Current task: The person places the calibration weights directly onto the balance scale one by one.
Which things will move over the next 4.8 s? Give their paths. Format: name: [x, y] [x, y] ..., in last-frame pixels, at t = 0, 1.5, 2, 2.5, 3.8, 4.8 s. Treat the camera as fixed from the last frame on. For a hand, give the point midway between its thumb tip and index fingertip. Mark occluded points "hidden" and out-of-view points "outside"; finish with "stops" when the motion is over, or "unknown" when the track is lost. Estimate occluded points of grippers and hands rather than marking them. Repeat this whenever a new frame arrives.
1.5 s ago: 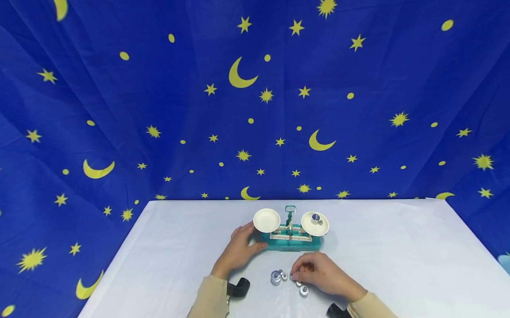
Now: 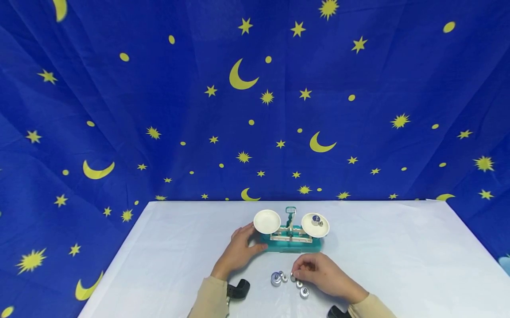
small silver calibration weight: [293, 277] [297, 268] [300, 263] [303, 258] [316, 240] [322, 229]
right hand: [292, 274] [296, 266] [298, 262] [302, 257] [316, 238] [322, 230]

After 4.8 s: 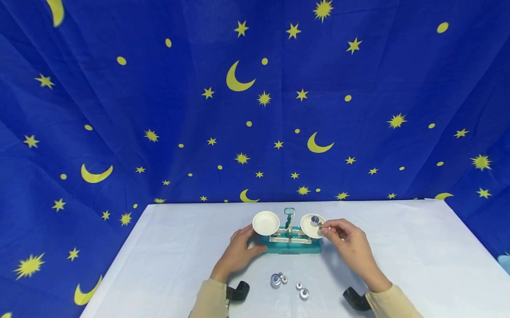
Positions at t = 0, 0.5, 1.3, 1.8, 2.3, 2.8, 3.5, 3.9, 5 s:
right hand: [321, 230] [321, 228] [321, 229] [322, 229] [318, 234] [311, 245] [305, 267] [303, 278] [301, 290]

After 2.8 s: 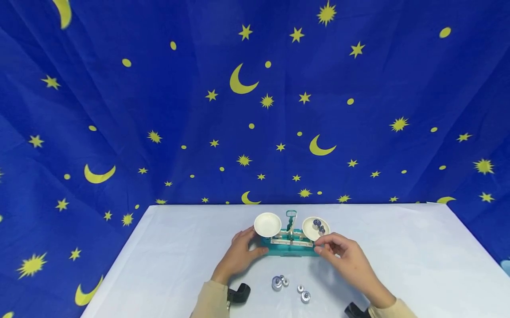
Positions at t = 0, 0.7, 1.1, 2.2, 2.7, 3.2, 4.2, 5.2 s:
right hand: [313, 248] [306, 269] [305, 280] [302, 293] stops

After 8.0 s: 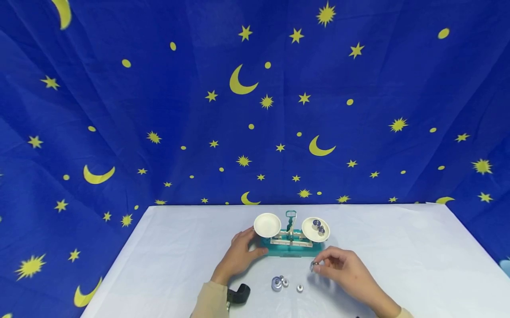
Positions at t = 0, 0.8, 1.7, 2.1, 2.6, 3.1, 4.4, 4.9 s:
medium silver calibration weight: [314, 266] [316, 256] [315, 243] [314, 235] [312, 231] stops
right hand: [313, 267] [313, 255] [313, 241] [312, 235] [312, 231] stops

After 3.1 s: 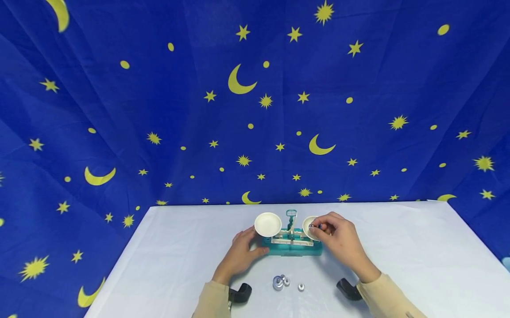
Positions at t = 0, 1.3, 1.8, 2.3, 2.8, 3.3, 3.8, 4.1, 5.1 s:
right hand: [311, 229] [309, 228] [312, 230] [302, 240] [291, 252] [279, 266] [273, 277] [274, 278] [273, 283]

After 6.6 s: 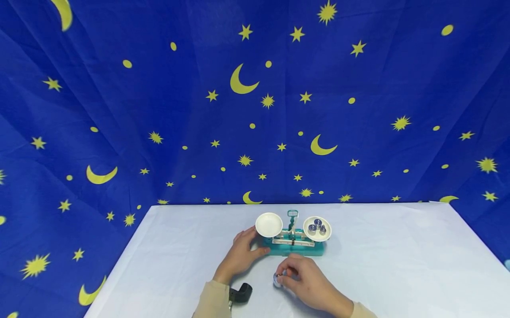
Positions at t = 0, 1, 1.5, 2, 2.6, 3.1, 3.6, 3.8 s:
large silver calibration weight: [277, 279] [277, 264] [274, 253] [272, 241] [270, 228] [270, 220] [269, 216] [268, 215]
right hand: [274, 278] [273, 265] [271, 253] [271, 241] [268, 229] [268, 222] [266, 215] [265, 215]

